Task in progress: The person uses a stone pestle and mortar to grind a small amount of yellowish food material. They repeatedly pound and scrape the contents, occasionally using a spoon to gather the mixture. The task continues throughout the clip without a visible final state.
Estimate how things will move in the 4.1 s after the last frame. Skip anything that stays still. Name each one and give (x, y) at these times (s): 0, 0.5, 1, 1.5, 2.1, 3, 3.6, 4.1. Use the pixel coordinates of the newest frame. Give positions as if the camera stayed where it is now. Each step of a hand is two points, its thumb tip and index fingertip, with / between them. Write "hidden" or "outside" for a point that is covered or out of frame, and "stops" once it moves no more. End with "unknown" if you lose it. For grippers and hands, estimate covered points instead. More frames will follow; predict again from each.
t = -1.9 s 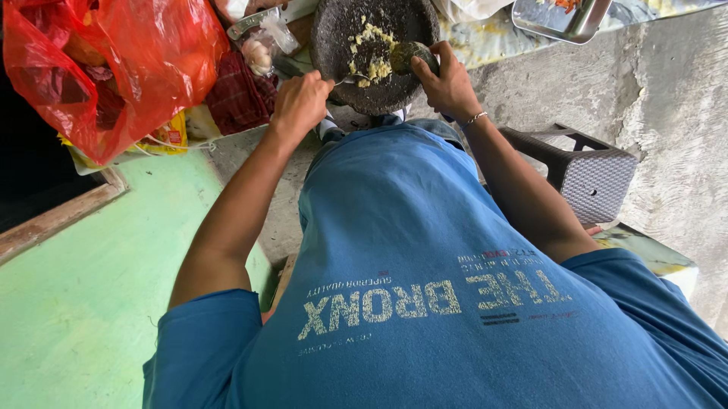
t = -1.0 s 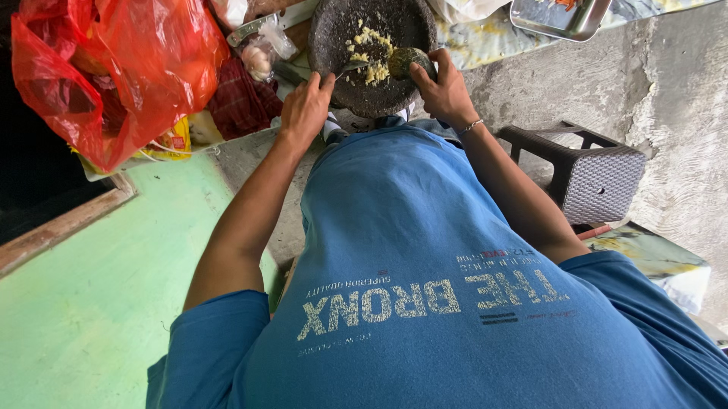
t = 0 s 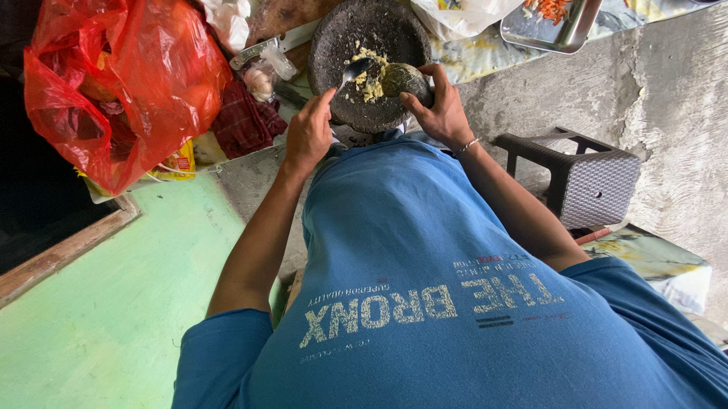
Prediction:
stone pestle: (407, 83) (406, 80) (399, 88) (395, 96) (402, 100) (405, 104) (409, 102) (429, 86)
metal spoon: (347, 75) (345, 65) (349, 64) (349, 67) (330, 63) (334, 95) (332, 97) (352, 39)
left hand: (324, 107)/(330, 88) (330, 103)/(331, 86) (330, 99)/(333, 81) (332, 98)/(333, 81) (306, 109)/(312, 80) (311, 123)/(307, 122) (323, 109)/(321, 119) (328, 95)/(342, 111)
right hand: (404, 91)/(418, 71) (400, 94)/(421, 64) (392, 112)/(408, 75) (396, 119)/(407, 87) (399, 121)/(414, 92) (400, 128)/(418, 97) (402, 126)/(422, 92) (454, 97)/(436, 68)

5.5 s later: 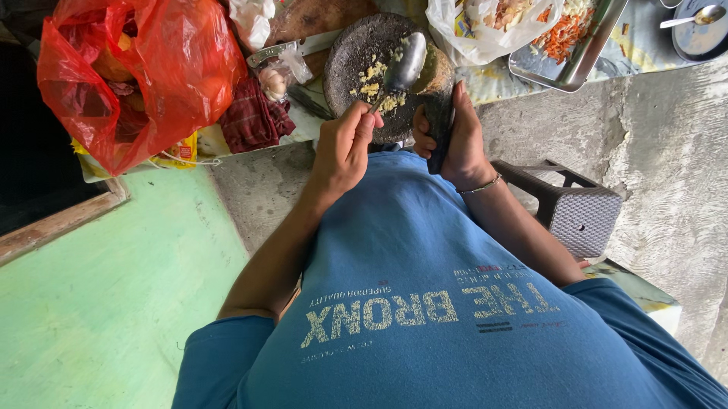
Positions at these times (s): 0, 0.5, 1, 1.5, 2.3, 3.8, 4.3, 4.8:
metal spoon: (402, 73) (382, 74) (353, 93) (342, 86) (396, 85) (419, 59) (402, 52) (386, 55)
left hand: (370, 114)/(376, 124) (364, 105)/(364, 114) (336, 109)/(331, 114) (324, 112)/(321, 115) (370, 111)/(365, 120) (388, 101)/(387, 113) (376, 98)/(381, 120) (363, 96)/(368, 118)
right hand: (471, 81)/(425, 119) (459, 84)/(420, 108) (468, 91)/(437, 110) (464, 93)/(436, 111) (471, 91)/(438, 121) (461, 94)/(435, 101) (462, 92)/(428, 117) (458, 91)/(435, 100)

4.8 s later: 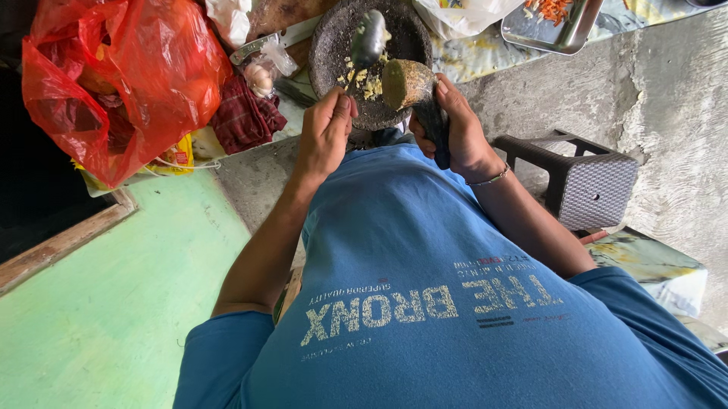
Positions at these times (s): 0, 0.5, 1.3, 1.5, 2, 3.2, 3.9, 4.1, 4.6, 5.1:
stone pestle: (423, 103) (435, 100) (435, 107) (430, 107) (427, 104) (440, 81) (471, 86) (477, 80) (484, 86) (473, 96)
metal spoon: (365, 50) (346, 54) (339, 74) (353, 67) (370, 59) (390, 48) (428, 65) (406, 50) (429, 85) (402, 76)
left hand: (345, 95)/(354, 117) (334, 93)/(338, 101) (328, 105)/(329, 117) (339, 110)/(346, 124) (352, 98)/(353, 114) (366, 103)/(376, 114) (387, 109)/(388, 108) (378, 95)/(377, 98) (395, 124)/(399, 121) (379, 121)/(380, 125)
right hand: (441, 81)/(420, 92) (451, 81)/(437, 90) (451, 91)/(436, 97) (446, 90)/(431, 101) (448, 86)/(424, 93) (456, 76)/(449, 56) (510, 86)/(458, 76) (518, 81)/(465, 75) (510, 81)/(462, 81) (505, 89)/(463, 95)

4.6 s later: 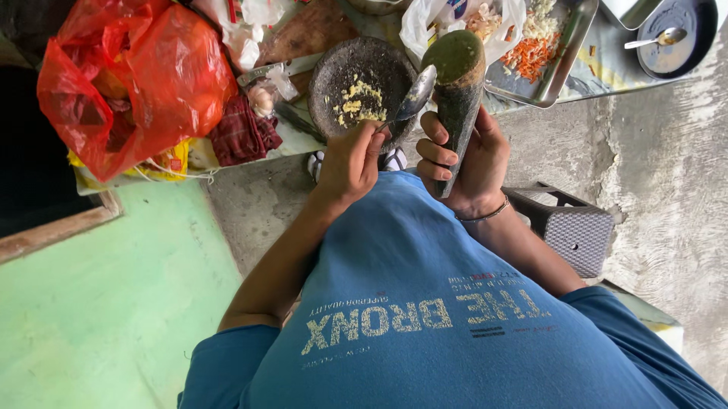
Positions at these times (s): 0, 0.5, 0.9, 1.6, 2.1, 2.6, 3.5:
stone pestle: (457, 105) (448, 112) (444, 116) (428, 124) (422, 121) (418, 122) (414, 120)
metal spoon: (411, 101) (389, 95) (392, 102) (350, 77) (347, 65) (357, 63) (363, 93)
left hand: (379, 133)/(383, 131) (365, 132)/(367, 137) (357, 140)/(363, 151) (345, 127)/(357, 145) (341, 110)/(351, 122) (345, 106)/(349, 118) (344, 115)/(348, 118)
right hand: (480, 103)/(438, 98) (475, 109)/(438, 110) (469, 108)/(435, 126) (450, 113)/(415, 123) (445, 112)/(407, 125) (441, 112)/(403, 127) (427, 115)/(395, 120)

